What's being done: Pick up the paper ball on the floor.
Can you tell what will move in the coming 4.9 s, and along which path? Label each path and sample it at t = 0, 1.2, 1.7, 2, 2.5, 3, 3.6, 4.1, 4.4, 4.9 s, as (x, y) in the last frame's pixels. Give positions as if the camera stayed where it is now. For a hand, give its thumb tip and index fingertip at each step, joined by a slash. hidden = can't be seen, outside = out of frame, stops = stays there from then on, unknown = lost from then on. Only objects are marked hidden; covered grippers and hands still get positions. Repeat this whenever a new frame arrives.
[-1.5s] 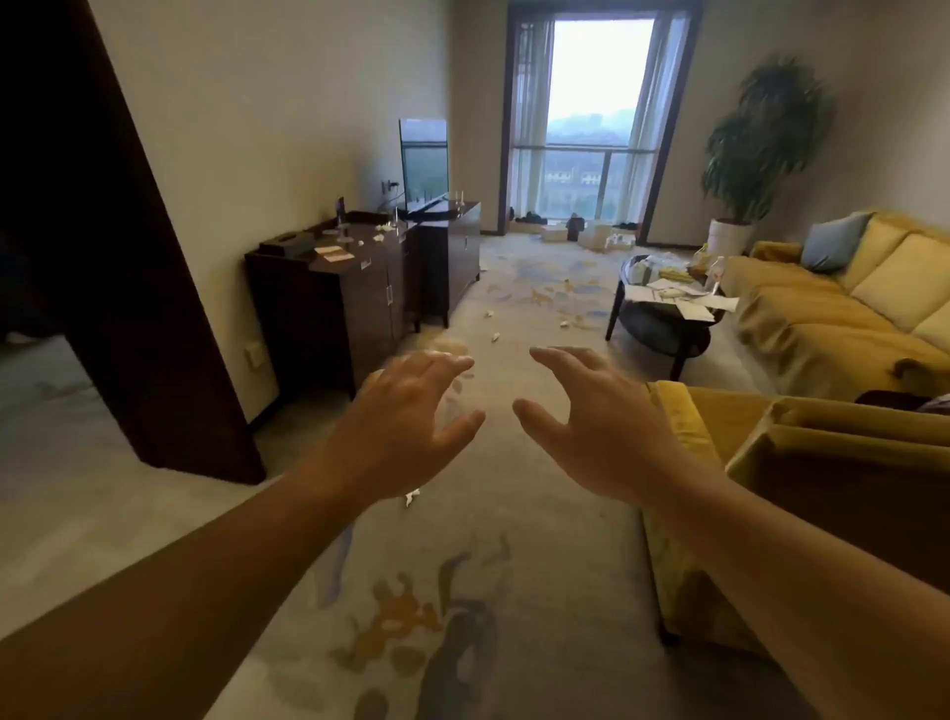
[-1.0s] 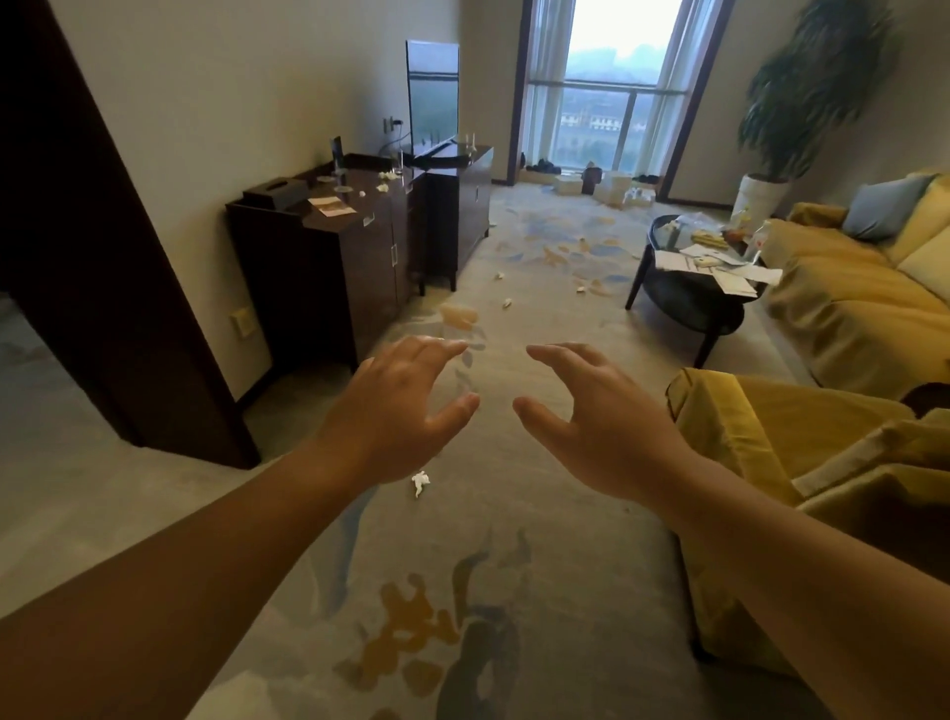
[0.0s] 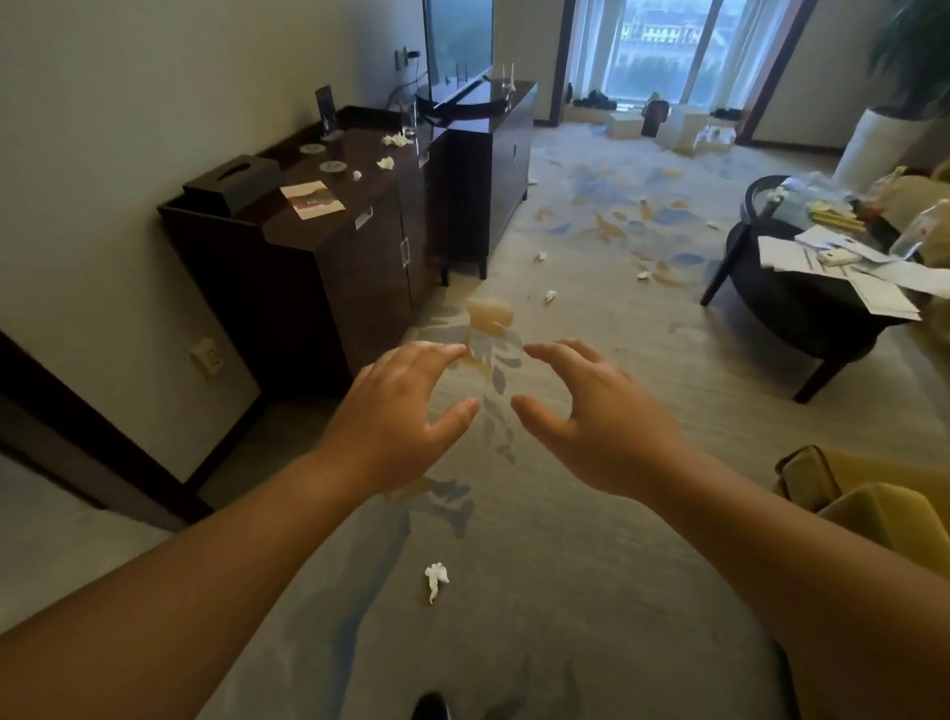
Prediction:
left hand: (476, 395)/(466, 340) (229, 263)/(229, 237) (196, 226)/(203, 200) (249, 219)/(260, 198) (321, 279)/(348, 266) (376, 395)/(402, 380) (403, 497)/(422, 478) (392, 513)/(406, 496) (392, 522)/(407, 507) (390, 511)/(402, 497)
right hand: (505, 391)/(518, 332) (244, 256)/(261, 225) (205, 215)/(232, 191) (250, 215)/(279, 199) (318, 279)/(354, 274) (379, 400)/(415, 397) (416, 519)/(440, 515) (417, 557)/(435, 551) (421, 571)/(436, 559) (424, 522)/(424, 523)

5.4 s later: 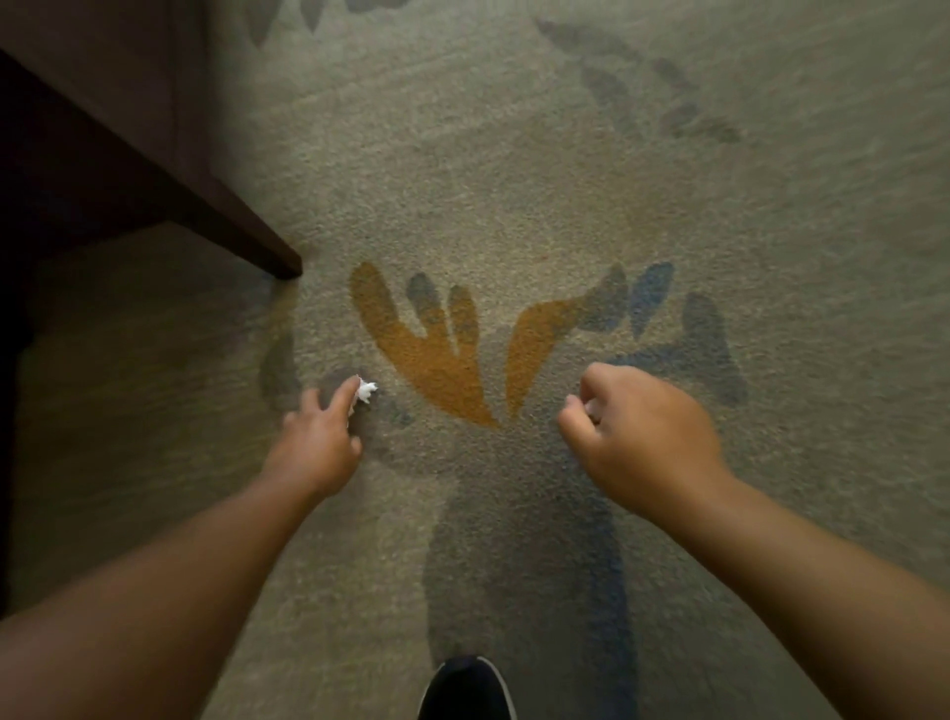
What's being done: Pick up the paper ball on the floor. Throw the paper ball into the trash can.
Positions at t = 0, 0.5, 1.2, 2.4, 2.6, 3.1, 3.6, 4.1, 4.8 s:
twisted white paper strip: (362, 395) (389, 409) hidden hidden hidden hidden hidden hidden hidden
left hand: (358, 437)/(355, 381) (368, 404)/(382, 410) unknown
right hand: (560, 389)/(585, 410) (560, 371)/(579, 388) unknown

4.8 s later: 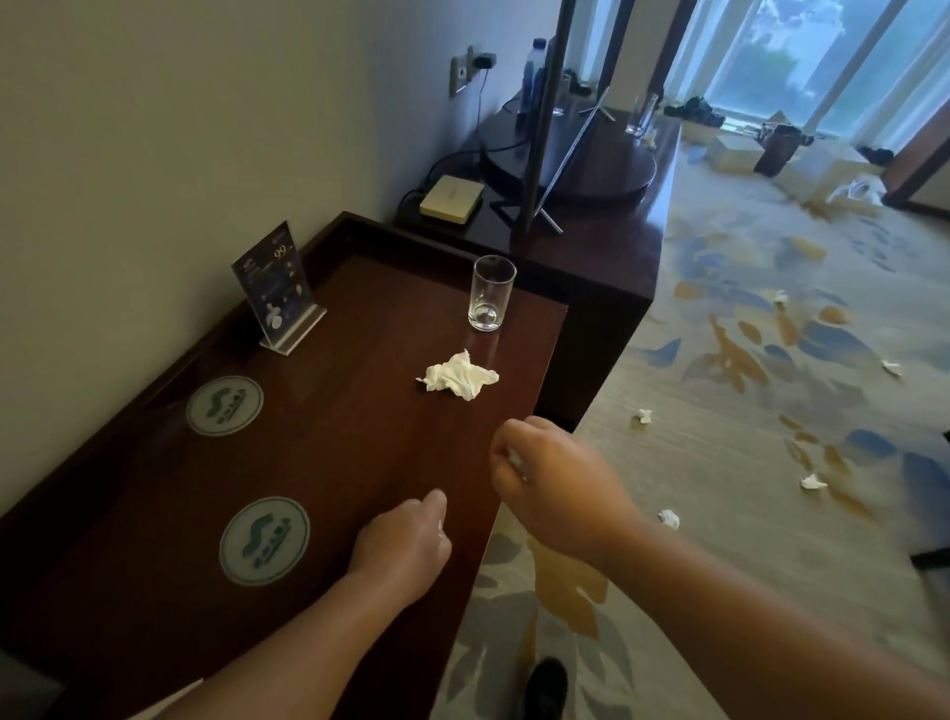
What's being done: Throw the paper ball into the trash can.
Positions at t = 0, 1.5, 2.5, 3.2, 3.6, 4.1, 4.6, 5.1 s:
large crumpled white paper ball: (459, 377) (692, 419) outside (900, 474) (778, 493) (725, 494) (767, 439) (745, 415)
white paper ball: (669, 520) (669, 520) (669, 520) (669, 520) (669, 520) (682, 530) (700, 435) hidden
left hand: (446, 518)/(442, 522) (666, 409)/(671, 403) outside (821, 469)/(825, 465) (704, 514)/(711, 506) (680, 515)/(674, 514) (705, 426)/(704, 425) (681, 406)/(681, 402)
right hand: (487, 447)/(486, 452) (691, 406)/(707, 434) outside (907, 455)/(900, 460) (779, 481)/(776, 484) (724, 484)/(723, 488) (772, 431)/(766, 432) (746, 405)/(743, 407)

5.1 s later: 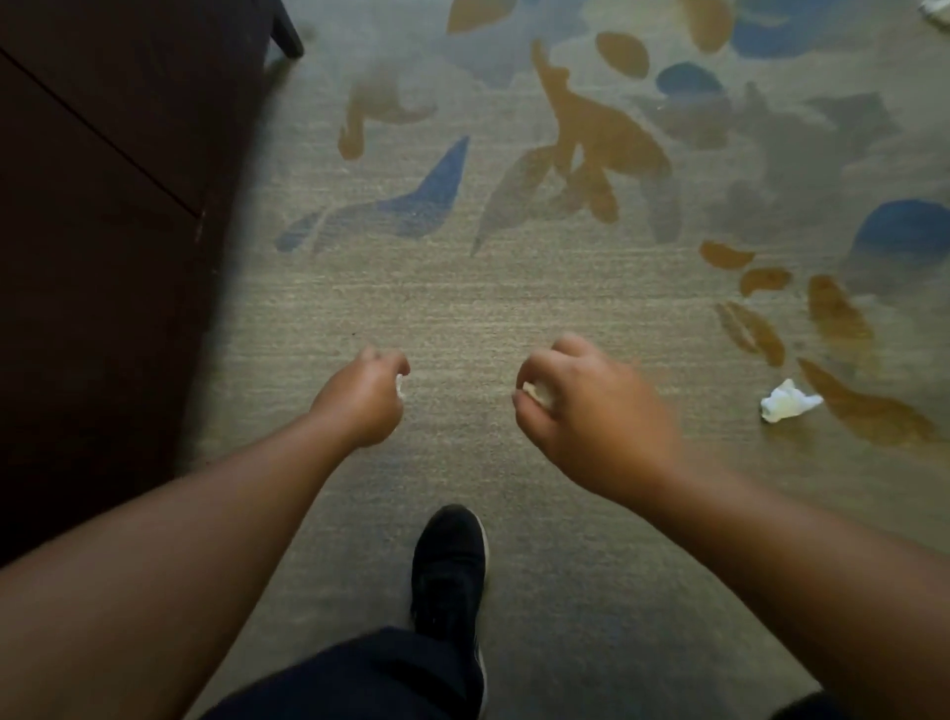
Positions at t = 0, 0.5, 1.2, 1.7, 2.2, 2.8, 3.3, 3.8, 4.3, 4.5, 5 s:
large crumpled white paper ball: (536, 392) (508, 341) hidden hidden hidden hidden hidden hidden hidden hidden hidden
white paper ball: (392, 385) (397, 392) (635, 343) (650, 360) (938, 261) hidden hidden hidden hidden hidden hidden
white paper ball: (788, 402) (788, 402) (745, 389) (742, 404) outside hidden hidden hidden hidden hidden hidden
left hand: (392, 386)/(405, 365) (393, 391)/(404, 381) (646, 316)/(655, 307) (668, 334)/(679, 323) outside unknown
right hand: (506, 384)/(513, 380) (490, 333)/(498, 338) (737, 375)/(758, 351) (751, 391)/(760, 386) outside unknown

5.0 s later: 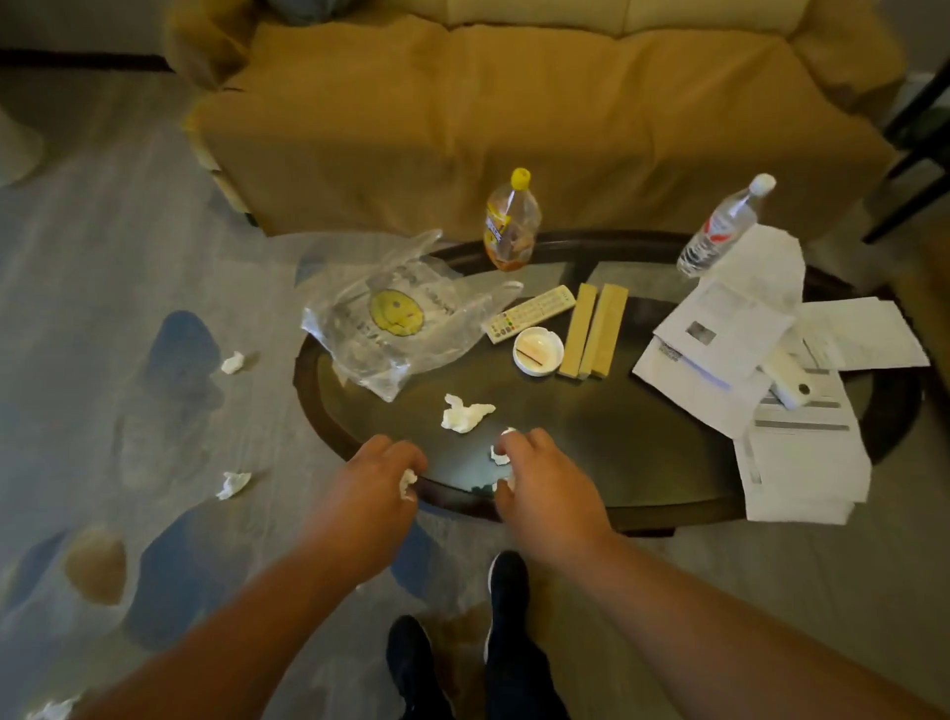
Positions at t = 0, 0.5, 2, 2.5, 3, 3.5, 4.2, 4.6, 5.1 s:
white paper ball: (503, 448) (499, 448) (529, 431) (433, 405) (306, 474) outside hidden hidden hidden
loosely crumpled white paper ball: (466, 414) (466, 414) (475, 425) (355, 430) (171, 552) outside hidden hidden hidden
left hand: (409, 474)/(429, 457) (445, 438)/(460, 423) (474, 426)/(478, 407) (355, 421)/(352, 412) (175, 520)/(170, 532) outside unknown
right hand: (496, 473)/(490, 440) (501, 451)/(492, 417) (515, 413)/(528, 423) (397, 395)/(432, 401) (228, 492)/(288, 502) outside unknown

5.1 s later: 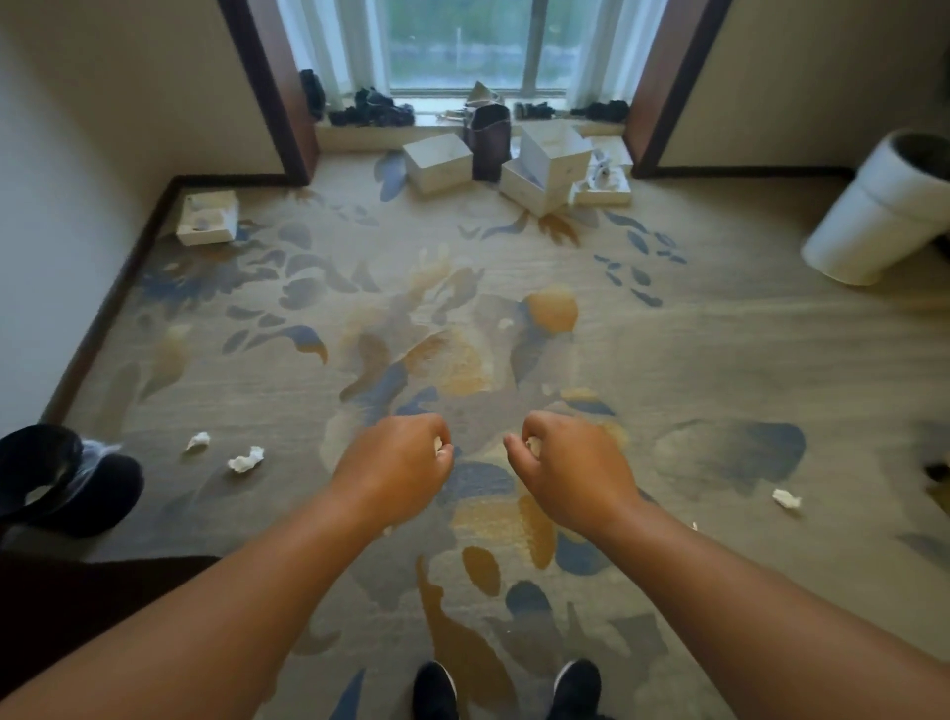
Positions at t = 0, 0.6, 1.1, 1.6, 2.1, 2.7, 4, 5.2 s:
white paper ball: (533, 445) (679, 374) (796, 363) (802, 379) (729, 473) hidden hidden hidden
loosely crumpled white paper ball: (438, 444) (590, 368) (699, 358) (693, 370) (636, 446) hidden hidden hidden
white paper ball: (522, 455) (522, 455) (522, 455) (522, 455) (522, 455) (522, 455) (537, 464) (810, 462)
white paper ball: (684, 535) (684, 535) (684, 535) (684, 535) (684, 535) (674, 534) (583, 464) hidden
left hand: (449, 434)/(448, 444) (598, 360)/(597, 372) (706, 353)/(703, 362) (698, 364)/(700, 369) (641, 442)/(645, 441) (560, 470)/(563, 464) (538, 458)/(537, 458) (822, 459)/(825, 458)
right hand: (506, 428)/(529, 452) (662, 356)/(674, 377) (782, 346)/(791, 370) (787, 366)/(799, 385) (719, 462)/(722, 469) (669, 524)/(674, 515) (586, 454)/(585, 449) (823, 496)/(825, 483)

